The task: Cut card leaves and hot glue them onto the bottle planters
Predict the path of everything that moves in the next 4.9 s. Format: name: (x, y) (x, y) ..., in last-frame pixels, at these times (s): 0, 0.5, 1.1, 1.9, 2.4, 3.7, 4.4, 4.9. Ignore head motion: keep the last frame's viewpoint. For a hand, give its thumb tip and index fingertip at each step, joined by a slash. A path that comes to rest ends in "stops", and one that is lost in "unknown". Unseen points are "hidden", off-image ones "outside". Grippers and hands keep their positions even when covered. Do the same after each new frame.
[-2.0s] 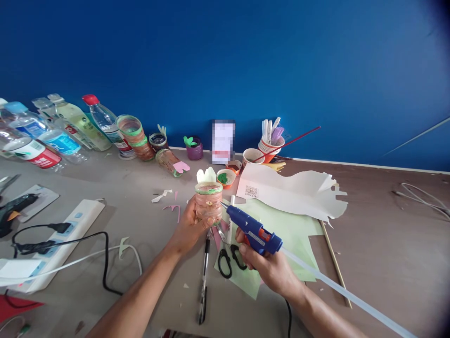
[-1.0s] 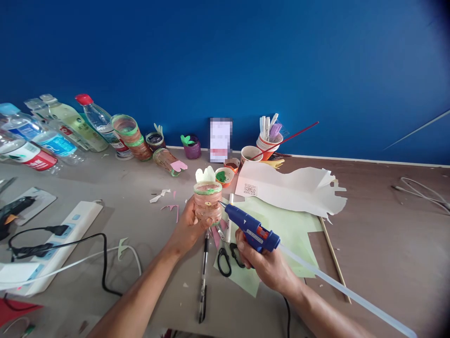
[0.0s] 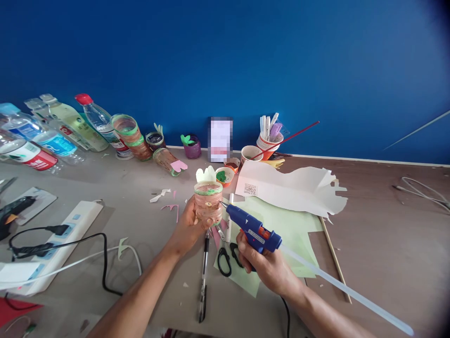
blue hot glue gun: (254, 231) (257, 232) (257, 242) (340, 263) hidden hidden hidden hidden
right hand: (236, 241)/(244, 255) (240, 242)/(240, 247) (265, 258)/(256, 245) (341, 279)/(346, 269) unknown

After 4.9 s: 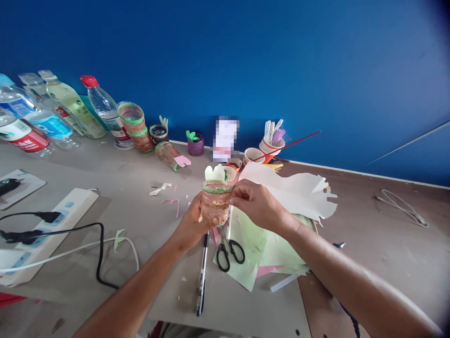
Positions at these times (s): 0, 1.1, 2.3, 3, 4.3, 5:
twine-wrapped planter with pale green leaves: (216, 202) (215, 202) (203, 190) (204, 190) (205, 193) hidden
left hand: (221, 217)/(218, 192) (221, 216)/(217, 193) (210, 205)/(206, 187) stops
right hand: (234, 199)/(239, 205) (234, 196)/(237, 201) (256, 216)/(246, 216) (244, 210)/(239, 217) (241, 223)/(226, 215) (246, 217)/(229, 212)

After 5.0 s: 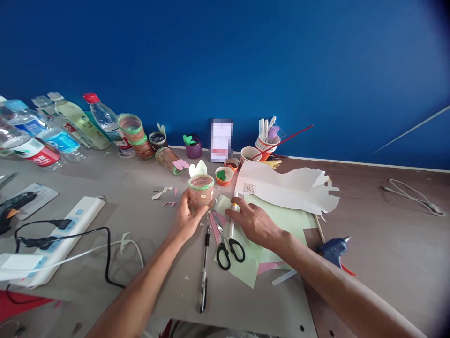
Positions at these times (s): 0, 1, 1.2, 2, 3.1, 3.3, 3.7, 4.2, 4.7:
twine-wrapped planter with pale green leaves: hidden (199, 190) (197, 190) (209, 197) (214, 201) stops
black and clear pen: (205, 266) (201, 270) (211, 285) (280, 248) (260, 248) stops
right hand: (246, 215)/(229, 211) (203, 264)/(205, 267) (209, 269)/(210, 271) (258, 232)/(251, 217) (239, 228)/(230, 218) stops

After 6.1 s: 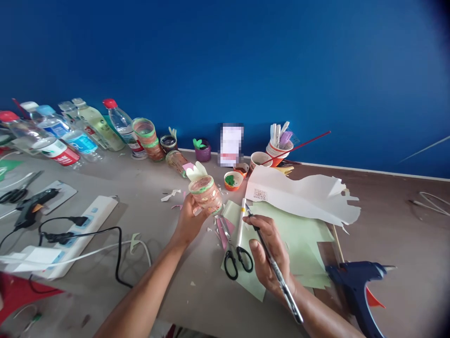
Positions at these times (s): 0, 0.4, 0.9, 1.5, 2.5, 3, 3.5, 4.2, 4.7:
twine-wrapped planter with pale green leaves: (205, 193) (198, 191) (200, 189) (205, 181) (165, 120) (175, 120) (171, 123) (177, 120) (184, 132)
black and clear pen: (273, 264) (265, 269) (262, 266) (260, 267) (258, 253) (254, 253) stops
left hand: (213, 206)/(207, 193) (206, 202)/(197, 189) (203, 201)/(197, 191) (207, 194)/(193, 177) (171, 132)/(159, 121) (178, 135)/(157, 112) (173, 138)/(154, 113) (179, 136)/(159, 111) (184, 143)/(168, 124)
right hand: (255, 240)/(248, 222) (248, 245)/(243, 226) (246, 243)/(241, 227) (244, 244)/(238, 227) (246, 236)/(240, 222) (244, 237)/(237, 222) (242, 238)/(234, 224) stops

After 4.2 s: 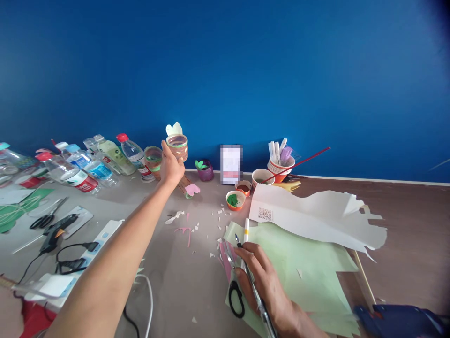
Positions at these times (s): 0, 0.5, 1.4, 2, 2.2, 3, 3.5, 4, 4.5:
twine-wrapped planter with pale green leaves: (178, 148) (185, 158) (189, 171) (188, 176) stops
twine-wrapped planter with pink leaves: (186, 185) (186, 185) (186, 185) (185, 188) (184, 187) (168, 165) (180, 155) stops
left hand: (182, 160)/(164, 139) (188, 166)/(172, 149) (182, 173)/(180, 161) (182, 190)/(194, 183) (178, 194)/(187, 182) (173, 171)/(167, 158) (184, 157)/(180, 148) (187, 164)/(179, 149) (188, 167)/(173, 154)

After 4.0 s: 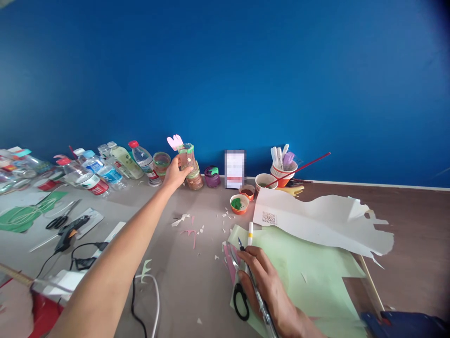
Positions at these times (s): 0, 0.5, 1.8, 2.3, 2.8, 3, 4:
twine-wrapped planter with green rim, no leaves: (162, 162) (162, 162) (162, 162) (162, 162) (162, 162) (156, 162) (192, 226)
left hand: (193, 169)/(185, 154) (193, 171)/(180, 159) (175, 177)/(175, 174) (164, 189)/(169, 192) (155, 168)/(159, 160) (152, 164)/(157, 164) (184, 225)/(195, 216)

